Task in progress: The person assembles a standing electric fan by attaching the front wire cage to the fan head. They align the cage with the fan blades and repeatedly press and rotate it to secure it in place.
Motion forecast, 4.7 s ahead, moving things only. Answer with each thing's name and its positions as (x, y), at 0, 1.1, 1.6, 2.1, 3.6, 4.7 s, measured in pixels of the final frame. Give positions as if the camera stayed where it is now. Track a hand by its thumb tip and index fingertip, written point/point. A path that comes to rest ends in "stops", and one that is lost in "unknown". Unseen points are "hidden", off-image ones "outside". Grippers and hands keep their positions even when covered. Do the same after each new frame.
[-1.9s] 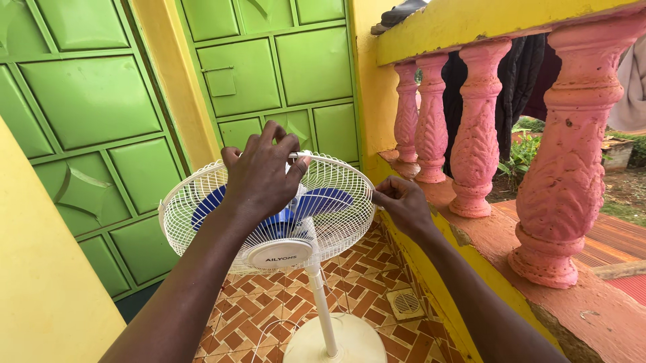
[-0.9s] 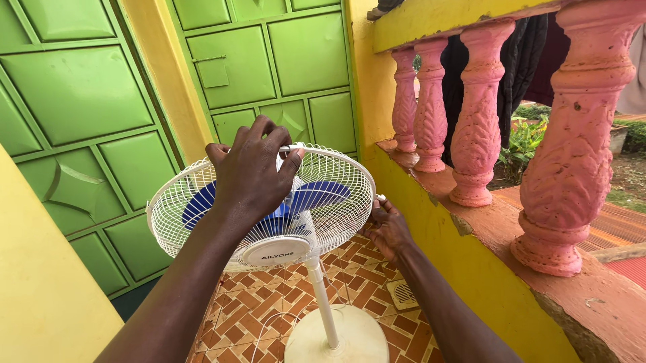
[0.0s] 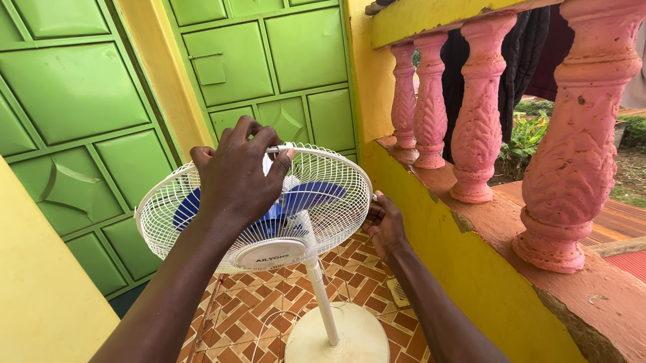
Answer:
white standing fan with wire cage and blue blades: (270, 225) (267, 228) (260, 230) (265, 232) (277, 215) (290, 211)
left hand: (289, 156)/(276, 151) (294, 157)/(278, 156) (293, 156)/(279, 152) (303, 156)/(294, 143) (203, 255)/(210, 243) (202, 252)/(202, 244)
right hand: (381, 194)/(367, 199) (371, 212)/(360, 201) (372, 196)/(366, 197) (291, 199)/(309, 138) (322, 187)/(341, 138) (363, 183)/(373, 158)

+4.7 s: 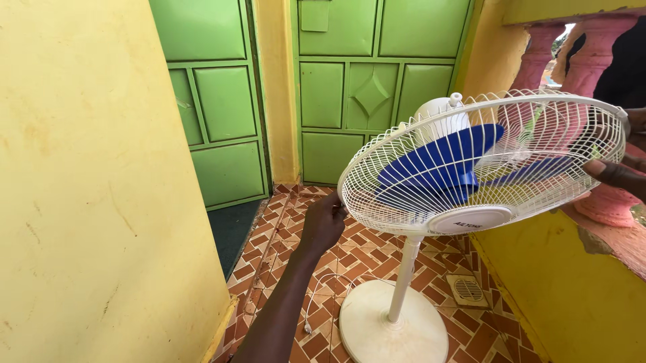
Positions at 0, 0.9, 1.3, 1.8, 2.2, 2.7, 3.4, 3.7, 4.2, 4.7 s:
white standing fan with wire cage and blue blades: (468, 190) (463, 189) (465, 185) (465, 189) (466, 187) (463, 189) (480, 191) (505, 195) (492, 199) (497, 197)
left hand: (347, 207)/(347, 199) (346, 210)/(343, 205) (343, 203)/(348, 200) (341, 208)/(351, 198) (339, 204)/(352, 198) (342, 207)/(354, 202) (480, 151)/(416, 105) (504, 183)/(433, 99) (487, 218)/(443, 112) (448, 228)/(439, 121)
right hand: (579, 179)/(589, 155) (567, 170)/(566, 162) (576, 165)/(570, 148) (575, 159)/(576, 137) (575, 157)/(582, 130) (570, 161)/(591, 123) (548, 182)/(591, 115) (555, 181)/(605, 97) (493, 235)/(483, 236) (490, 214)/(460, 226)

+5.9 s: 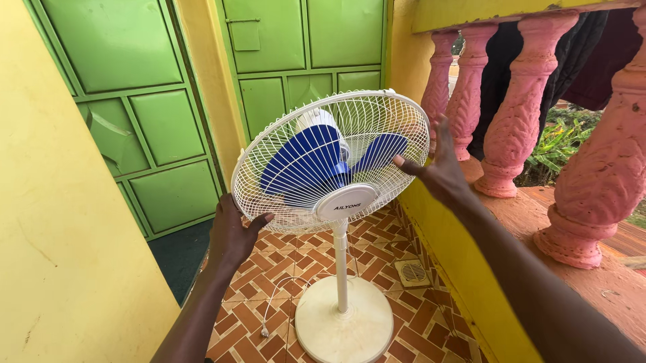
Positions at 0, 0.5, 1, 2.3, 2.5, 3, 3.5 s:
white standing fan with wire cage and blue blades: (341, 175) (335, 178) (342, 176) (338, 169) (339, 165) (336, 153) (336, 159)
left hand: (273, 215)/(239, 198) (263, 213)/(236, 199) (256, 191)/(244, 195) (249, 173)/(233, 183) (247, 168)/(232, 181) (244, 146)/(226, 167) (246, 155)/(228, 165)
right hand: (396, 162)/(441, 114) (391, 158)/(426, 108) (407, 157)/(444, 115) (407, 150)/(444, 115) (407, 145)/(443, 112) (403, 125)/(439, 96) (405, 141)/(434, 108)

